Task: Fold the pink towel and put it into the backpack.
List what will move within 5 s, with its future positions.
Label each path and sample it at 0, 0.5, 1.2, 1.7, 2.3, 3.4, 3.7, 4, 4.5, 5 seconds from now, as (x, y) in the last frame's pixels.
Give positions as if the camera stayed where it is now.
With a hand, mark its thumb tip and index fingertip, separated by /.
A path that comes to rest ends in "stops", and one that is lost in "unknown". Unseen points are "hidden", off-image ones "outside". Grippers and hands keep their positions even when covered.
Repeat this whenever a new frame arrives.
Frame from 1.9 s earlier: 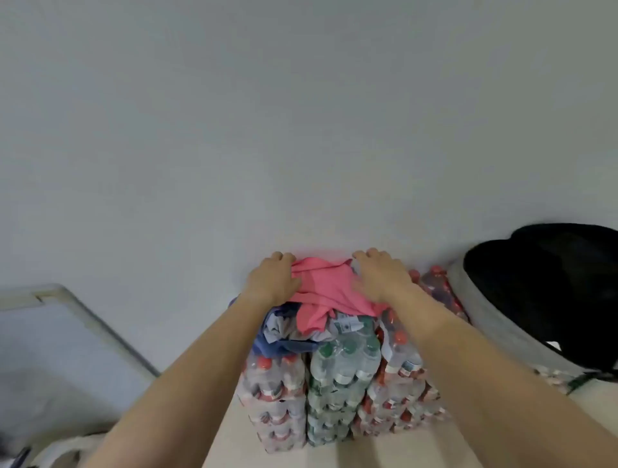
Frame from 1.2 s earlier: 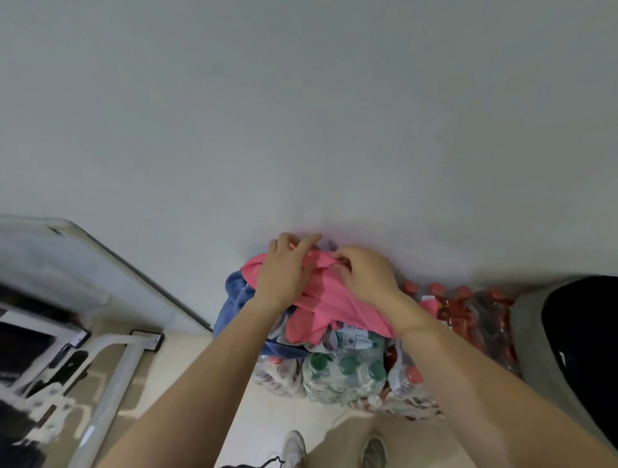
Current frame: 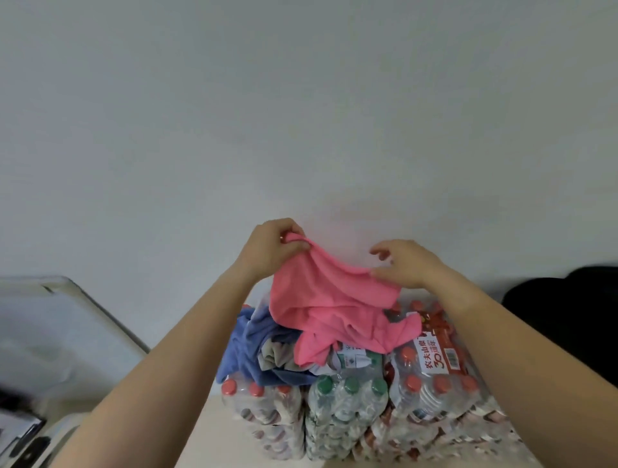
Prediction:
pink towel: (338, 301) (351, 310) (362, 286) (362, 238) (341, 284) (364, 295) (359, 300) (358, 302) (357, 313) (337, 310)
left hand: (306, 247)/(304, 243) (345, 276)/(334, 265) (331, 265)/(326, 274) (304, 188)/(303, 197) (338, 252)/(339, 252) (354, 296)/(351, 299) (349, 307)/(352, 300) (349, 307)/(348, 301) (346, 312)/(348, 307) (293, 270)/(298, 270)
right hand: (373, 271)/(370, 254) (341, 265)/(341, 270) (389, 229)/(386, 231) (444, 185)/(440, 187) (343, 254)/(340, 256) (380, 309)/(366, 293) (369, 314)/(359, 305) (355, 308)/(353, 304) (357, 308)/(354, 296) (369, 274)/(356, 270)

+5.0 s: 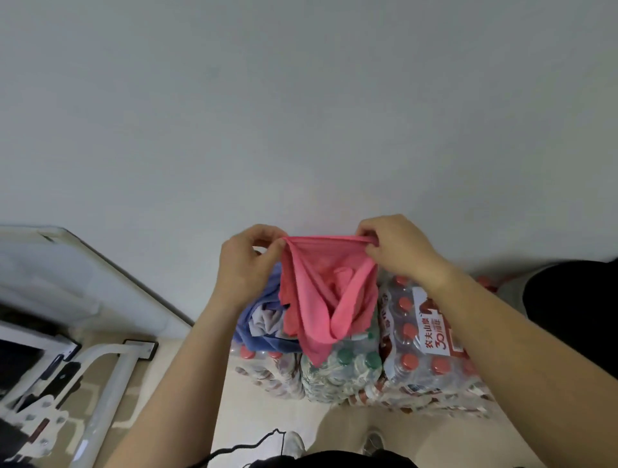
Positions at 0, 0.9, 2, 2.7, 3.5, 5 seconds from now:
pink towel: (329, 288) (340, 277) (406, 228) (444, 336) (412, 311) (399, 305)
left hand: (281, 241)/(286, 241) (284, 196)/(290, 195) (253, 139)/(262, 133) (331, 228)/(334, 225) (350, 304)/(350, 301) (352, 348)/(355, 341)
right hand: (371, 248)/(356, 242) (421, 257)/(409, 264) (570, 141)/(584, 128) (566, 229)/(554, 226) (478, 291)/(469, 286) (460, 319)/(452, 310)

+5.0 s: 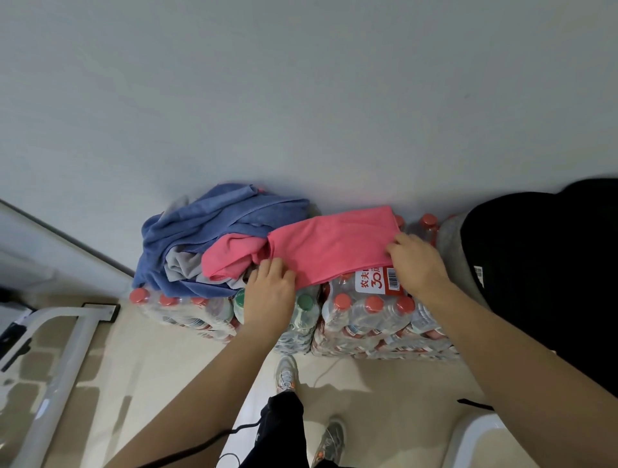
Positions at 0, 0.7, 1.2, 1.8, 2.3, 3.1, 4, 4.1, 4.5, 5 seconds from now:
pink towel: (334, 245) (339, 254) (373, 262) (345, 237) (336, 280) (333, 274) (372, 281) (375, 282) (370, 276) (369, 285)
left hand: (283, 292)/(286, 284) (318, 289)/(295, 273) (307, 271)/(302, 264) (273, 270)/(284, 257) (282, 283)/(288, 273) (287, 243)/(280, 242) (401, 271)/(398, 272) (394, 263)/(400, 267) (368, 281)/(364, 252) (342, 275)/(327, 260)
right hand: (397, 257)/(391, 249) (390, 276)/(390, 267) (425, 245)/(417, 232) (425, 253)/(412, 247) (357, 283)/(352, 257) (339, 297)/(342, 249) (402, 329)/(407, 289) (414, 316)/(419, 282) (377, 281)/(384, 249) (370, 259)/(353, 226)

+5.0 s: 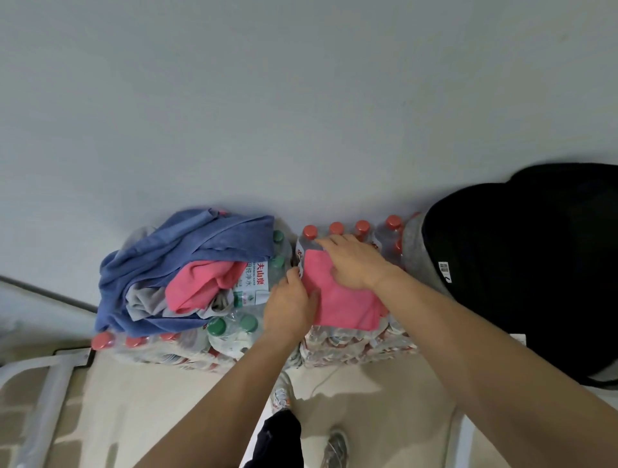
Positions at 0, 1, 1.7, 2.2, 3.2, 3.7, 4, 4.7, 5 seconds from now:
pink towel: (342, 294) (339, 272) (342, 294) (347, 297) (345, 309) (417, 282) (478, 260) (503, 239) (500, 240)
left hand: (313, 288)/(298, 276) (311, 252)/(310, 243) (327, 319)/(318, 308) (339, 278)/(332, 275) (337, 295)/(326, 284) (407, 268)/(393, 254) (466, 244)/(456, 226) (468, 236)/(470, 223) (458, 220)/(453, 209)
right hand: (339, 269)/(319, 237) (369, 258)/(356, 240) (353, 292)/(360, 303) (346, 275)/(345, 254) (353, 305)/(354, 286) (427, 279)/(435, 262) (508, 264)/(520, 248) (500, 265)/(495, 236) (475, 280)/(479, 241)

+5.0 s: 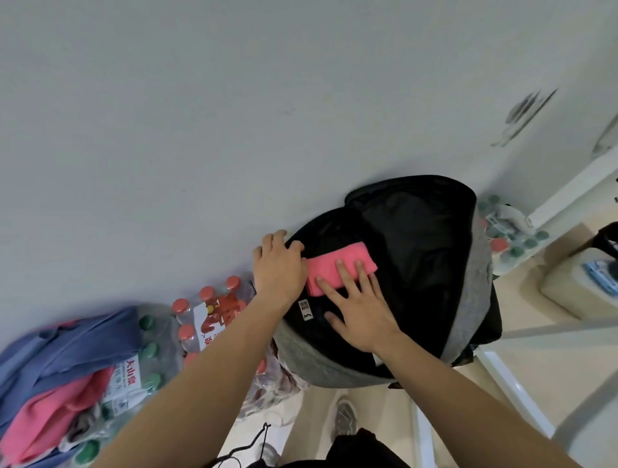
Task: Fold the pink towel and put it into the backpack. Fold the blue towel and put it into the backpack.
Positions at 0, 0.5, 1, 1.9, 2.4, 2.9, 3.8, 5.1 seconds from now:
pink towel: (340, 267) (332, 240) (330, 236) (329, 235) (325, 241) stops
blue towel: (70, 352) (70, 352) (70, 352) (70, 352) (70, 352) (86, 338) (75, 311) (147, 318)
left hand: (300, 260)/(296, 249) (292, 258)/(288, 241) (321, 271)/(318, 239) (316, 264)/(312, 236) (140, 324)/(143, 299) outside outside outside
right hand: (327, 312)/(322, 274) (316, 273)/(316, 240) (346, 268)/(337, 232) (335, 262)/(333, 232) (184, 307)/(185, 275) (50, 375)/(51, 357) outside (45, 324)/(50, 324)

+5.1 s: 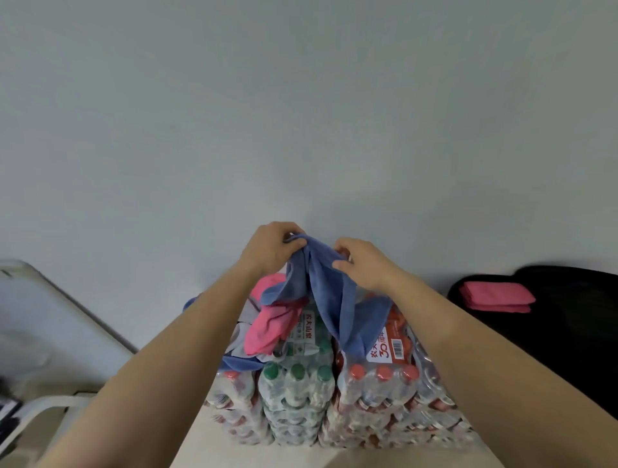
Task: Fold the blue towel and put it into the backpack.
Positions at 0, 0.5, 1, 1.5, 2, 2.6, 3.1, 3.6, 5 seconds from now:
blue towel: (333, 294) (321, 264) (320, 300) (336, 304) (303, 300) (301, 310) (301, 319) (298, 328) (292, 301)
left hand: (298, 241)/(304, 243) (253, 202)/(259, 206) (255, 257)/(260, 259) (271, 268)/(262, 262) (285, 304)/(290, 303) (279, 313)/(287, 316) (283, 319)/(285, 312) (245, 331)/(252, 336) (241, 243)/(247, 244)
right hand: (335, 262)/(339, 263) (359, 235)/(362, 240) (367, 304)/(377, 308) (400, 291)/(410, 297) (331, 322)/(314, 321) (290, 308)/(289, 312) (278, 317)/(291, 315) (287, 286)/(272, 273) (379, 283)/(379, 274)

